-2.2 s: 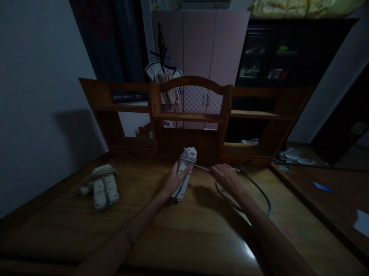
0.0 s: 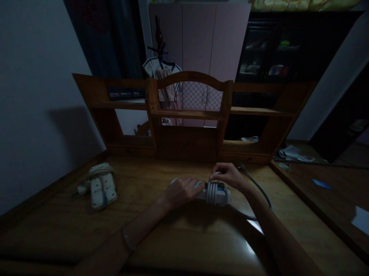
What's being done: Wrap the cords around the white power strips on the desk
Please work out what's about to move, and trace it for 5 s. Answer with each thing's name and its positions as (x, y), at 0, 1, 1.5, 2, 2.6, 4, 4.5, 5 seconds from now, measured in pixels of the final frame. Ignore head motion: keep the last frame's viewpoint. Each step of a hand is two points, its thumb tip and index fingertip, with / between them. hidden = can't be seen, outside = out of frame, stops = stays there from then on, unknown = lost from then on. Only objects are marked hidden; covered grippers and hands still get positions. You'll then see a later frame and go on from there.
white power strip with grey cord: (206, 192) (206, 190) (205, 189) (205, 189) (205, 189) (204, 187) (188, 167) (184, 163)
left hand: (197, 190)/(204, 185) (201, 198)/(207, 180) (200, 197)/(206, 180) (201, 197)/(205, 180) (201, 198)/(206, 179) (203, 200)/(206, 178) (191, 173)/(186, 157) (188, 169)/(180, 156)
right hand: (211, 178)/(214, 176) (210, 173)/(213, 180) (211, 169)/(213, 181) (211, 169)/(216, 182) (211, 169)/(218, 182) (209, 169)/(211, 180) (210, 171)/(210, 172) (203, 181)/(201, 179)

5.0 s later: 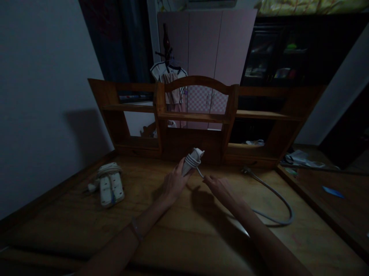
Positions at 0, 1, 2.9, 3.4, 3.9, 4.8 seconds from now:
white power strip with grey cord: (189, 165) (194, 177) (198, 171) (189, 181) (193, 176) (191, 170)
left hand: (193, 170)/(185, 158) (191, 182)/(195, 166) (203, 180)/(197, 171) (187, 165)/(197, 178) (195, 169)/(195, 174) (195, 176)/(188, 170)
right hand: (207, 183)/(205, 181) (207, 187)/(200, 186) (211, 178)/(213, 179) (211, 177)/(215, 178) (209, 179)/(212, 181) (212, 181)/(206, 177)

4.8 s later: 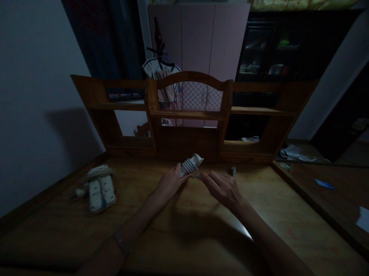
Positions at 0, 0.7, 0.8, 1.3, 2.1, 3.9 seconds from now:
white power strip with grey cord: (186, 169) (202, 191) (210, 198) (210, 199) (179, 169) (205, 197)
left hand: (191, 175)/(184, 170) (205, 201)/(201, 185) (211, 211)/(206, 191) (208, 211)/(206, 191) (179, 163)/(184, 165) (216, 209)/(214, 191)
right hand: (207, 181)/(202, 176) (211, 178)/(220, 181) (214, 176)/(225, 178) (208, 175)/(216, 182) (214, 169)/(216, 170) (212, 189)/(217, 189)

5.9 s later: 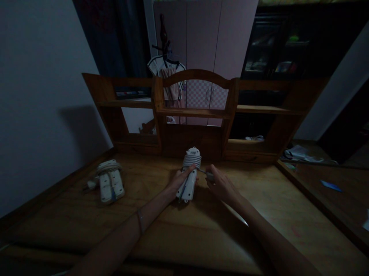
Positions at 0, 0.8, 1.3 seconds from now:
right hand: (210, 180)/(206, 174) (210, 176)/(211, 170) (210, 169)/(208, 166)

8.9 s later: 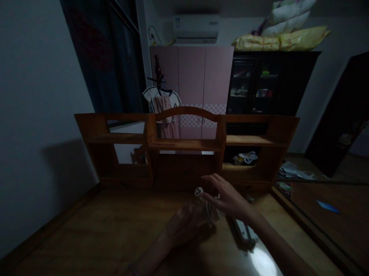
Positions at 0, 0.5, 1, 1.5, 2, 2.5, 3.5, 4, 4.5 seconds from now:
off-white power strip with cream cord: (203, 213) (190, 210) (185, 207) (180, 204) (166, 199) (174, 204) (173, 205) (176, 205) (185, 210)
left hand: (197, 223)/(209, 214) (192, 216)/(189, 193) (188, 220)/(180, 197) (183, 212)/(174, 194) (174, 200)/(163, 191) (181, 205)/(171, 194) (181, 208)/(168, 193) (184, 210)/(168, 192) (190, 223)/(177, 196)
right hand: (206, 196)/(204, 180) (205, 201)/(198, 192) (205, 218)/(200, 211) (227, 200)/(224, 193) (206, 220)/(208, 200) (210, 211)/(208, 214) (211, 208)/(209, 205) (205, 212)/(202, 207) (204, 214)/(199, 207)

